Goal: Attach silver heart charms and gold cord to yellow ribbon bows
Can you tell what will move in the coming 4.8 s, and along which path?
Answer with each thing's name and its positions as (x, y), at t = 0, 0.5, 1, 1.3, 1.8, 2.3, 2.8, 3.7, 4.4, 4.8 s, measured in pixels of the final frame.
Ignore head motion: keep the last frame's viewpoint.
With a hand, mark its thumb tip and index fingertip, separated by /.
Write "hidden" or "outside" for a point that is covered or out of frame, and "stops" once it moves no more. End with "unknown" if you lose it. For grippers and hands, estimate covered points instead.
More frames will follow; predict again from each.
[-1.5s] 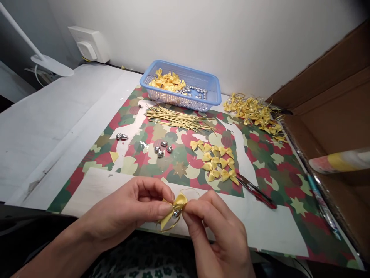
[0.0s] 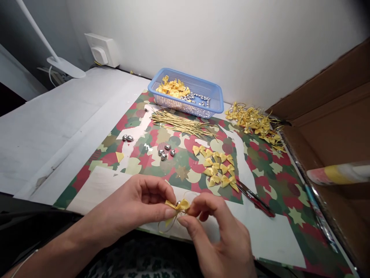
yellow ribbon bow with silver heart charm and gold cord loop: (180, 208) (175, 202) (178, 201) (170, 210) (188, 252) (182, 219) (179, 222) (178, 210) stops
sewing needle with thin yellow thread: hidden (194, 215) (192, 188) (190, 174) (188, 154) hidden hidden hidden hidden hidden
left hand: (181, 212)/(175, 206) (175, 204)/(171, 205) (176, 205)/(170, 200) (181, 221)/(177, 211) (186, 268)/(178, 245) (179, 223)/(178, 225) (182, 218)/(181, 220) (171, 213)/(172, 222) (177, 207)/(171, 221) (173, 204)/(176, 215)
right hand: (194, 209)/(194, 205) (194, 200)/(198, 223) (208, 217)/(193, 220) (185, 206)/(174, 220) (195, 114)/(201, 124) (206, 167)/(203, 172) (183, 213)/(181, 227) (182, 206)/(181, 216) stops

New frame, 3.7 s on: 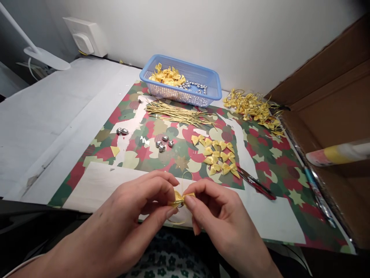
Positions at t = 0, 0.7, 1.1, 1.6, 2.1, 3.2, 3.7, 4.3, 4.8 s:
left hand: (172, 203)/(173, 211) (178, 197)/(173, 210) (173, 194)/(178, 204) (180, 200)/(182, 205) (174, 194)/(177, 203) (172, 196)/(171, 210) (169, 195)/(171, 208) (170, 198)/(169, 207) (165, 193)/(173, 203)
right hand: (183, 195)/(183, 205) (182, 195)/(182, 207) (183, 196)/(180, 205) (184, 196)/(179, 205) (199, 191)/(192, 197) (194, 193)/(181, 208) (191, 192)/(181, 203) (192, 192)/(183, 203) (193, 200)/(183, 199)

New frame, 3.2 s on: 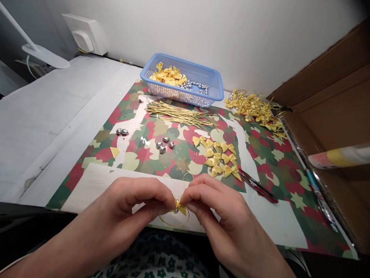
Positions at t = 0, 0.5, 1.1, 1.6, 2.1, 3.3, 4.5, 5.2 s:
yellow ribbon bow with silver heart charm and gold cord loop: (179, 207) (178, 202) (179, 200) (179, 199) (177, 206) (175, 206) (170, 209) (172, 192)
left hand: (173, 200)/(172, 215) (170, 198)/(172, 212) (170, 202)/(170, 212) (166, 197)/(174, 207) (166, 199)/(176, 212) (172, 207)/(169, 221) (170, 204)/(172, 213) (166, 192)/(169, 198)
right hand: (195, 198)/(182, 213) (192, 196)/(182, 208) (193, 196)/(184, 208) (194, 204)/(184, 203) (184, 200)/(176, 206) (186, 205)/(183, 219) (190, 210)/(164, 218) (222, 214)/(202, 185)

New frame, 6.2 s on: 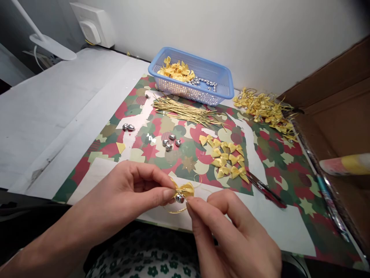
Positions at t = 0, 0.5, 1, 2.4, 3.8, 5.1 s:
left hand: (179, 192)/(177, 196) (180, 193)/(179, 196) (178, 195)/(174, 202) (179, 200)/(177, 202) (182, 200)/(178, 204) (179, 195)/(175, 197)
right hand: (198, 208)/(188, 203) (199, 204)/(187, 202) (204, 204)/(185, 199) (197, 205)/(183, 202) (195, 209)/(183, 207) (196, 212)/(184, 196)

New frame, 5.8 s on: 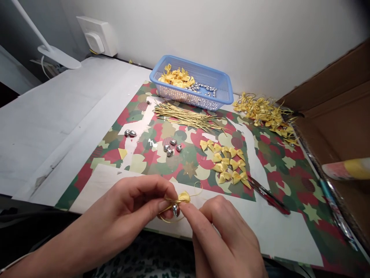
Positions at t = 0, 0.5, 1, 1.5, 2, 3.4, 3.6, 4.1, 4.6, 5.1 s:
left hand: (175, 197)/(180, 209) (172, 199)/(177, 207) (181, 197)/(179, 203) (179, 203)/(180, 205) (173, 206)/(181, 209) (175, 205)/(171, 207) (176, 206)/(172, 206) (176, 209)/(174, 210) (178, 205)/(178, 206) (181, 211)/(176, 212)
right hand: (195, 218)/(184, 204) (196, 214)/(185, 205) (197, 213)/(186, 204) (197, 214)/(185, 204) (198, 216)/(185, 204) (196, 209)/(185, 215) (197, 209)/(184, 212) (195, 209)/(186, 222) (202, 210)/(184, 212) (196, 209)/(184, 210)

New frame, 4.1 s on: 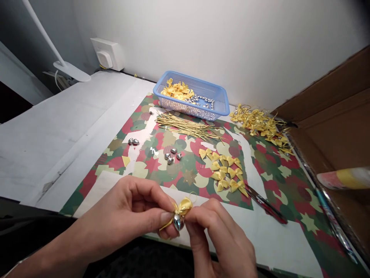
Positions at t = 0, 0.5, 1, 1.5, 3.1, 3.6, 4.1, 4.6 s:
yellow ribbon bow with silver heart charm and gold cord loop: (181, 212) (182, 212) (180, 213) (182, 207) (173, 192) (173, 191) (178, 201) (180, 211)
sewing needle with thin yellow thread: hidden hidden hidden hidden hidden (187, 229) (211, 200) (196, 190)
left hand: (177, 214)/(174, 215) (178, 210)/(178, 212) (181, 217)/(177, 217) (180, 204)/(178, 210) (167, 195)/(163, 189) (166, 194)/(161, 192) (172, 202)/(170, 205) (175, 214)/(174, 225)
right hand: (194, 216)/(186, 228) (201, 217)/(184, 218) (195, 216)/(184, 217) (211, 204)/(205, 187) unknown

